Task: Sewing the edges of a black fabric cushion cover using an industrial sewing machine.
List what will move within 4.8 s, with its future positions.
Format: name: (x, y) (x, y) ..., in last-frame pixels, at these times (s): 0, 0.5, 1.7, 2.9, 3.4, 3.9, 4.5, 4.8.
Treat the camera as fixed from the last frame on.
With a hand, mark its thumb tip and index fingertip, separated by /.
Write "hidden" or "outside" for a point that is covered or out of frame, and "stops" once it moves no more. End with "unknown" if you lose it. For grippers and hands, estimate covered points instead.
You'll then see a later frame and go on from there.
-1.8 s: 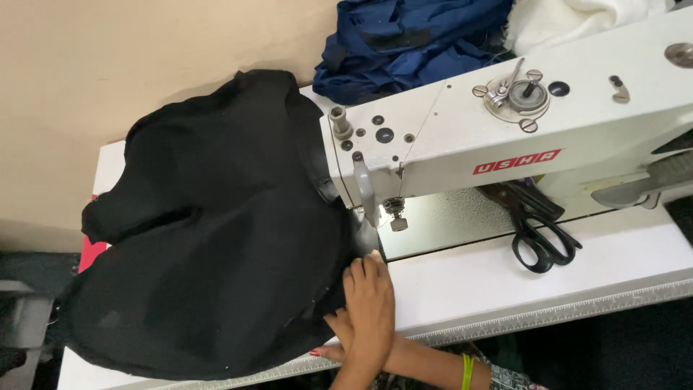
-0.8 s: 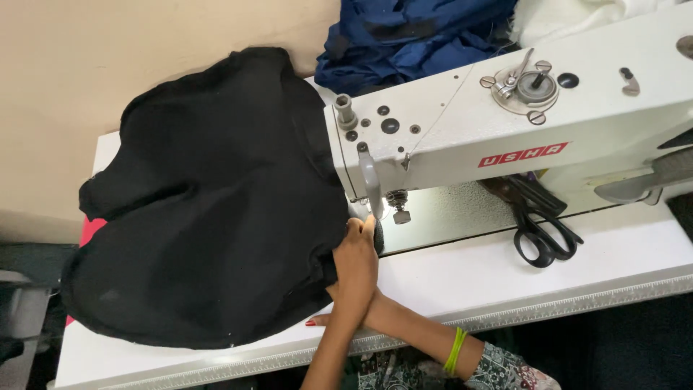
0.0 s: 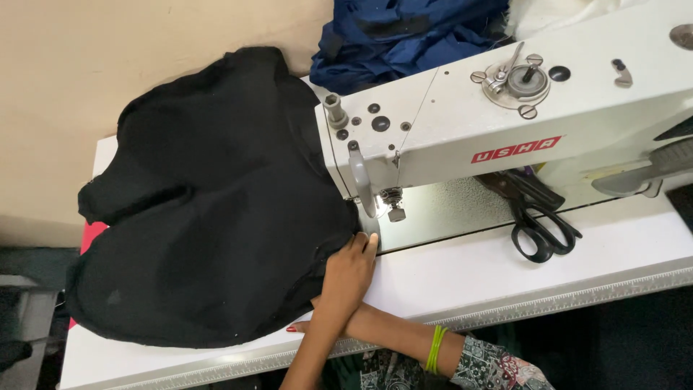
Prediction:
black fabric cushion cover: (217, 203) (211, 194) (206, 220) (213, 283) (216, 288) (222, 283) (194, 296) (200, 294)
left hand: (368, 256)/(371, 235) (363, 240)/(368, 222) (364, 233)/(361, 231) unknown
right hand: (301, 330)/(327, 321) (298, 320)/(323, 304) (340, 307)/(340, 288) (370, 274)/(335, 280) (372, 320)/(378, 338) (342, 344)/(355, 303) (357, 369)/(355, 357) (383, 371)/(370, 357)

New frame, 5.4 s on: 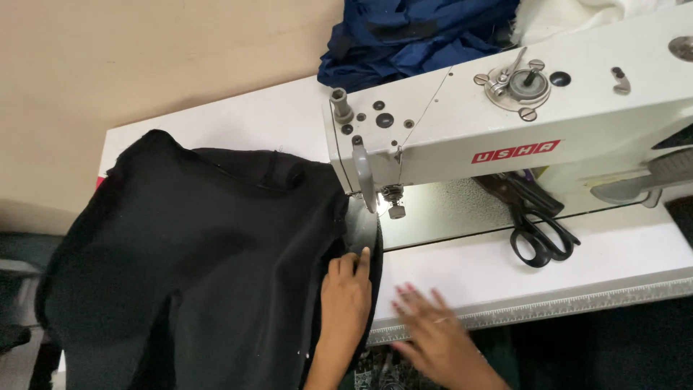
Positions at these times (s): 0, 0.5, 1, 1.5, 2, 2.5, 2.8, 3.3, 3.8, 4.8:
black fabric cushion cover: (206, 271) (202, 270) (198, 251) (205, 257) (203, 253) (200, 249) (203, 249) (205, 241) (211, 218) (216, 219)
left hand: (363, 278)/(364, 248) (369, 281)/(372, 253) (362, 249)/(366, 225) (364, 285)/(366, 251) (367, 261)/(366, 232) (360, 292)/(356, 255) (365, 295)/(363, 260) (364, 265)/(359, 244) (362, 258)/(359, 232) (374, 261)/(371, 233)
right hand: (409, 335)/(414, 298) (347, 371)/(342, 340) (337, 351)/(335, 321) (348, 355)/(344, 331) (348, 342)/(341, 311) (340, 359)/(335, 328) (344, 359)/(338, 330) (349, 346)/(342, 318) (351, 347)/(342, 303) (362, 351)/(352, 315)

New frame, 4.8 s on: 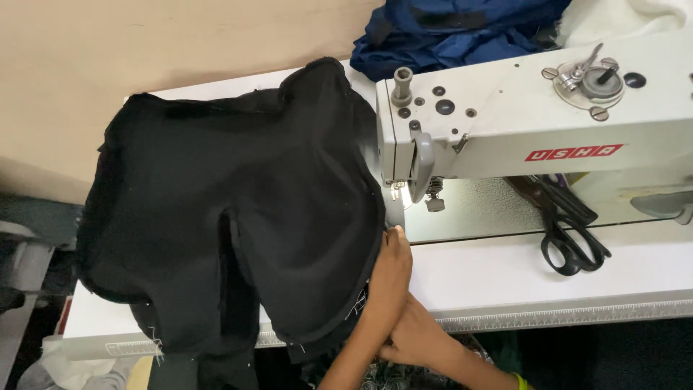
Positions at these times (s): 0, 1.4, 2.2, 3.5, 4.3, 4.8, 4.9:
black fabric cushion cover: (236, 204) (226, 207) (238, 217) (233, 217) (229, 200) (241, 201) (247, 193)
left hand: (394, 257)/(393, 228) (281, 291)/(292, 270) (288, 263)/(260, 247) (267, 271)/(251, 248) (258, 234)/(259, 221) (260, 253)/(250, 239) (260, 257)/(248, 243)
right hand: (377, 347)/(368, 311) (359, 322)/(351, 309) (352, 358)/(338, 344) (399, 301)/(388, 339) (381, 306)/(357, 301) (348, 350)/(339, 343) (376, 302)/(364, 293)

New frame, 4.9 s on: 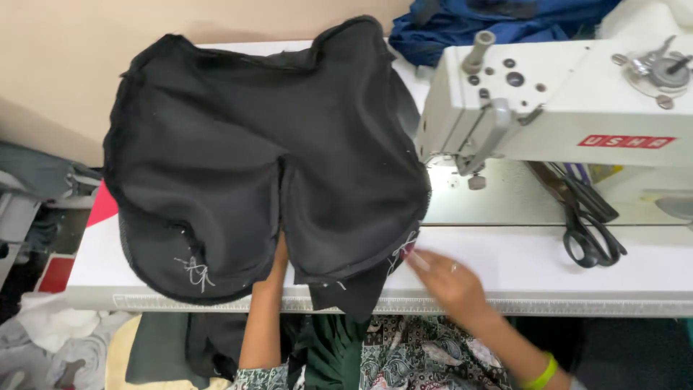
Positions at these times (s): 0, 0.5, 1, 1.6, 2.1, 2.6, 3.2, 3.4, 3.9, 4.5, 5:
black fabric cushion cover: (277, 160) (280, 159) (290, 143) (296, 150) (301, 150) (301, 149) (293, 147) (293, 147) (296, 151) (289, 150) (289, 148)
loose white thread: (400, 258) (400, 258) (400, 258) (373, 260) hidden hidden hidden hidden hidden hidden hidden
left hand: (281, 226)/(271, 211) (277, 221)/(267, 210) (373, 311)/(374, 296) (345, 306)/(353, 294) unknown
right hand: (412, 274)/(403, 263) (434, 237)/(421, 227) (410, 285)/(406, 258) (403, 298)/(406, 268) (403, 295)/(406, 267) (386, 309)/(391, 261) (384, 315)/(394, 257) (383, 316)/(392, 262) (383, 318)/(385, 287) (391, 302)/(398, 265) (375, 302)/(374, 283)

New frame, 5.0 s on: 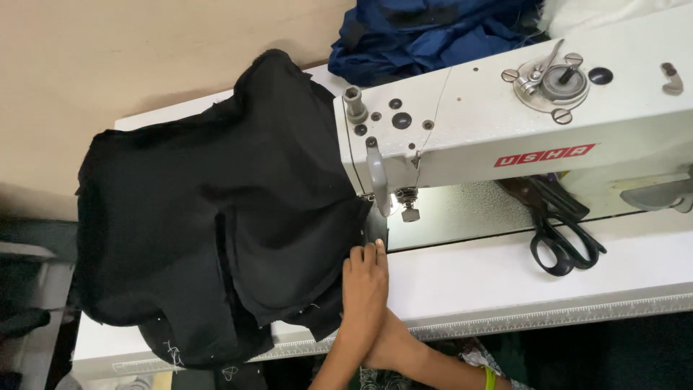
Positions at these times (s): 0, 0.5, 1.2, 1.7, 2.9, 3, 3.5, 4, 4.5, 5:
black fabric cushion cover: (222, 211) (218, 211) (223, 202) (225, 212) (219, 222) (215, 221) (222, 216) (221, 218) (209, 224) (211, 222)
left hand: (374, 267)/(374, 239) (373, 255)/(374, 228) (371, 249)/(372, 226) (383, 237)/(381, 229) (377, 246)/(376, 239) (375, 244)/(373, 237) (368, 256)/(370, 226) (372, 249)/(371, 236) (369, 232)/(371, 220) (346, 225)/(346, 206)
right hand: (347, 341)/(345, 319) (347, 337)/(348, 321) (349, 314)/(344, 287) (366, 305)/(360, 278) (359, 309)/(355, 279) (355, 305)/(353, 275) (323, 322)/(336, 277) (332, 312)/(342, 273) (346, 291)/(347, 263) (345, 287)/(348, 247)

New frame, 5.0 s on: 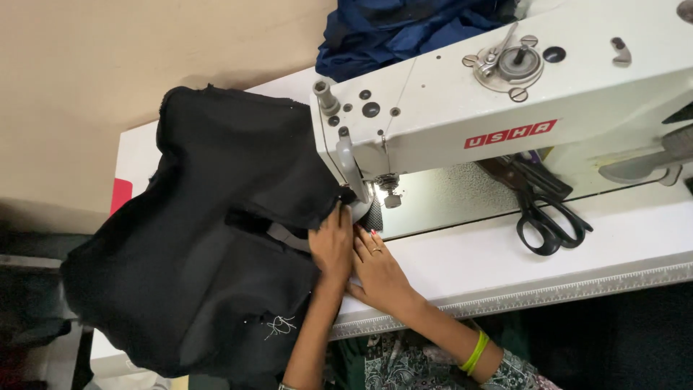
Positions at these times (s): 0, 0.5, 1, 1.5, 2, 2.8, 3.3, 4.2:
black fabric cushion cover: (214, 225) (216, 226) (217, 220) (219, 220) (217, 215) (229, 208) (221, 203) (238, 266)
left hand: (344, 223)/(343, 205) (370, 220)/(374, 202) (364, 223)/(367, 206) (370, 225)/(375, 212) (367, 218)/(367, 209) (365, 215)/(365, 212) (348, 212)/(358, 206) (249, 309)/(225, 316)
right hand: (345, 284)/(347, 245) (344, 283)/(345, 251) (342, 280)/(345, 249) (339, 280)/(344, 253) (343, 272)/(346, 241) (348, 269)/(367, 227) (348, 265)/(364, 216) (356, 257)/(360, 224)

